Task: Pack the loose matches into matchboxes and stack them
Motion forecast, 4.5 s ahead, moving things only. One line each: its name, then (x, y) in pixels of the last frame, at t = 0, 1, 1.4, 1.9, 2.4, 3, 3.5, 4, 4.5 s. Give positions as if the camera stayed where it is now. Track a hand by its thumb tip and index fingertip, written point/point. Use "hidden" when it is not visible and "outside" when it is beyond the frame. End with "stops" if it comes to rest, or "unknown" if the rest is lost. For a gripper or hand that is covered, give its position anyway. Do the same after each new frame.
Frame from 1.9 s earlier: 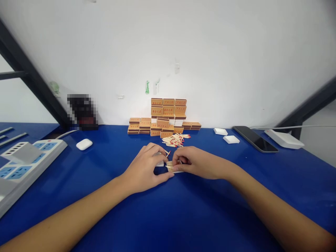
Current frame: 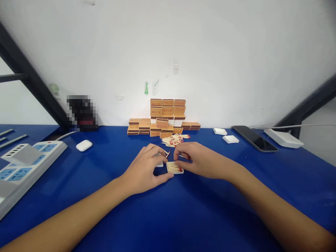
white matchbox tray with matches: (175, 168) (178, 181) (176, 173) (174, 170) (174, 169) (173, 169) (174, 169) (175, 169) (177, 173)
red-tipped match: (167, 155) (160, 151) (171, 143) (171, 165) (171, 169) (171, 171) hidden hidden hidden
left hand: (173, 176)/(170, 166) (176, 191)/(169, 180) (173, 182)/(167, 174) (171, 176)/(163, 171) (171, 175)/(164, 172) (171, 175)/(162, 172) (171, 175)/(167, 168) (171, 176)/(168, 168) (172, 181)/(170, 171)
right hand: (179, 164)/(178, 165) (160, 152)/(165, 154) (167, 146)/(175, 152) (170, 164)/(174, 168) (169, 171)/(170, 172) (173, 169)/(168, 174) (179, 167)/(175, 170) (179, 166)/(176, 172) (179, 161)/(181, 164)

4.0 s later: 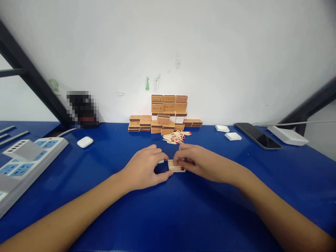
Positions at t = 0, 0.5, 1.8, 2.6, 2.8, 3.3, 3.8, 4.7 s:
red-tipped match: hidden (179, 159) (183, 154) (178, 164) (177, 165) hidden hidden hidden
right hand: (180, 162)/(177, 169) (180, 158)/(182, 161) (183, 154)/(186, 158) (182, 161)/(184, 166) (179, 161)/(180, 165) (179, 164)/(178, 166) (195, 153)/(203, 154) (190, 157)/(195, 160)

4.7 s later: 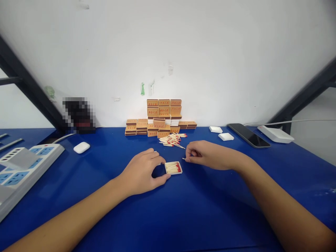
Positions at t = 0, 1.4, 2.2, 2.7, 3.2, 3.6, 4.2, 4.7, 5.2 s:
small bunch of red-tipped matches: (177, 146) (170, 148) (175, 149) (177, 146) (172, 166) stops
right hand: (186, 158)/(191, 160) (171, 148)/(172, 149) (174, 149)/(177, 152) (178, 147)/(181, 151) (172, 162)/(175, 167) (174, 160)/(176, 165) (178, 165)/(178, 168) (174, 163)/(176, 167) (173, 160)/(175, 164)

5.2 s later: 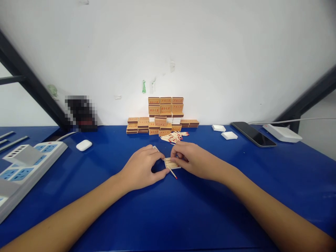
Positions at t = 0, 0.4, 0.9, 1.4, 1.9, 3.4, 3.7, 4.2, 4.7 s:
white matchbox tray with matches: (172, 163) (172, 163) (172, 163) (171, 162) (172, 163) (174, 160) stops
orange matchbox sleeve: (194, 122) (194, 122) (194, 122) (194, 122) (194, 122) (194, 122) (194, 122) (193, 121) (182, 130)
left hand: (168, 170)/(166, 162) (168, 169)/(165, 163) (167, 169)/(165, 163) (168, 169)/(164, 163) (168, 169)/(165, 163) (168, 167)/(166, 156) (166, 164)/(165, 154) (161, 159)/(159, 151) (164, 156)/(161, 142)
right hand: (174, 159)/(176, 163) (173, 159)/(175, 163) (175, 174)/(178, 173) (177, 167)/(178, 170) (179, 160)/(177, 162) (180, 166)/(180, 159) (182, 158)/(184, 152) (196, 120)/(201, 125) (186, 125)/(190, 135)

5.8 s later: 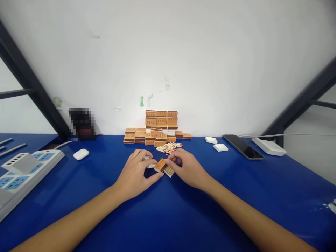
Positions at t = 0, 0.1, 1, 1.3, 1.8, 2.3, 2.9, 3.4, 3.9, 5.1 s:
white matchbox tray with matches: (170, 170) (170, 170) (176, 169) (175, 166) (176, 164) (177, 163) (176, 154) (174, 153) (172, 153) hidden
orange matchbox sleeve: (161, 165) (161, 164) (160, 165) (162, 165) (161, 165) (162, 164) (162, 155) (159, 153) (162, 153) (139, 134)
left hand: (162, 173)/(159, 165) (162, 172)/(159, 164) (155, 171)/(154, 164) (155, 172)/(155, 163) (155, 171)/(156, 161) (156, 170)/(157, 159) (155, 164)/(155, 152) (156, 159)/(152, 150) (157, 160)/(154, 151) (137, 141)/(136, 131)
right hand: (166, 160)/(169, 164) (165, 158)/(169, 164) (178, 174)/(178, 169) (178, 173)/(178, 165) (180, 170)/(178, 161) (180, 169)/(176, 160) (178, 159)/(174, 147) (175, 158)/(174, 148) (173, 160)/(173, 148) (170, 165)/(164, 151)

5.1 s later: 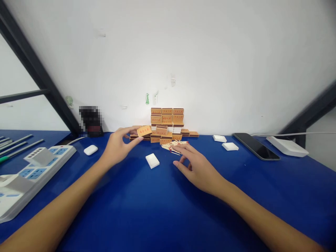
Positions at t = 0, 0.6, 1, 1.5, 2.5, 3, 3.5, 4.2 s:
orange matchbox sleeve: (144, 131) (135, 131) stops
empty white matchbox tray: (152, 161) (152, 161) (152, 161) (152, 161) (152, 161) (153, 161) (157, 166) (160, 167)
left hand: (142, 138)/(141, 128) (134, 135)/(130, 128) (137, 138)/(131, 129) (138, 138)/(135, 129) (142, 138)/(137, 134) (157, 174)/(158, 154) (161, 176)/(161, 159) (159, 173)/(157, 166)
right hand: (175, 162)/(169, 148) (181, 158)/(176, 156) (181, 159)/(177, 158) (180, 160)/(177, 160) (179, 163)/(176, 164) (187, 154)/(185, 158) (183, 155)/(184, 154) (183, 151)/(183, 154)

